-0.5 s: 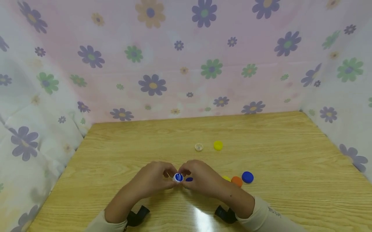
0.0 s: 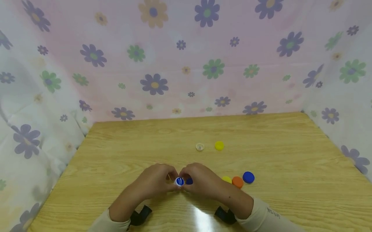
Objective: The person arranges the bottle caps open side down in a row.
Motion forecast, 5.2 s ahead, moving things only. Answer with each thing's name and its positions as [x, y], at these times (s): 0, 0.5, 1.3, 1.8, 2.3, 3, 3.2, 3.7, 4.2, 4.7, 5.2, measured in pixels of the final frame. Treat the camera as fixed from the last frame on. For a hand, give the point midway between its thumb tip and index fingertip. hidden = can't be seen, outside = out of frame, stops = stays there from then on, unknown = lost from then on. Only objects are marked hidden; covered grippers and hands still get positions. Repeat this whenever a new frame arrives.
blue bottle cap: [189, 182] [189, 182] [189, 182] [189, 182] [189, 182] [189, 182] [189, 182] [189, 182] [192, 190] stops
left hand: [183, 187] [182, 189] [182, 190] [182, 190] [181, 190] [182, 188] [182, 188] [183, 188] [184, 179] [186, 161] [195, 150]
right hand: [182, 186] [183, 189] [183, 189] [183, 190] [183, 189] [183, 189] [183, 188] [183, 188] [185, 178] [202, 156] [204, 147]

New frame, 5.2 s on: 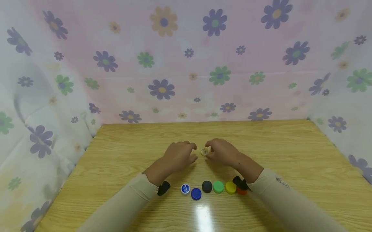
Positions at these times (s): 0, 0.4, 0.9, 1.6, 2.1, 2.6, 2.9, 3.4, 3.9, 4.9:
white bottle cap with printed top: [205, 152] [204, 152] [205, 152] [205, 148] [205, 143] [207, 146] [207, 145] [226, 151] [255, 164] [268, 183]
left hand: [200, 154] [204, 150] [206, 154] [208, 150] [207, 145] [208, 148] [210, 148] [229, 154] [257, 168] [268, 187]
right hand: [209, 151] [209, 152] [210, 154] [210, 150] [208, 145] [209, 146] [210, 147] [228, 154] [258, 167] [270, 186]

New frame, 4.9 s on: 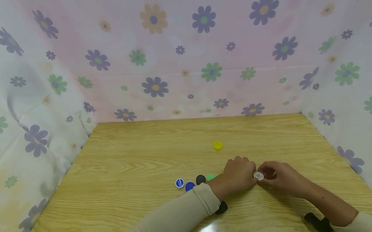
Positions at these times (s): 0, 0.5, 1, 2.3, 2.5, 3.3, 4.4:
yellow bottle cap: [218, 146] [218, 146] hidden [218, 145] [217, 145] [218, 135] [218, 134]
left hand: [259, 179] [259, 179] [242, 153] [218, 145] [218, 147] [220, 136] [221, 136]
right hand: [261, 178] [260, 180] [259, 161] [223, 146] [222, 147] [223, 139] [222, 134]

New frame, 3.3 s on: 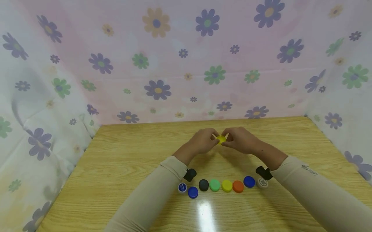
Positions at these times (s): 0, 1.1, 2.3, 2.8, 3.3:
yellow bottle cap: [221, 139] [221, 137] [267, 168] [276, 179] [277, 182]
left hand: [223, 140] [224, 139] [269, 173] [279, 184] [279, 187]
right hand: [226, 142] [226, 137] [271, 169] [282, 182] [282, 184]

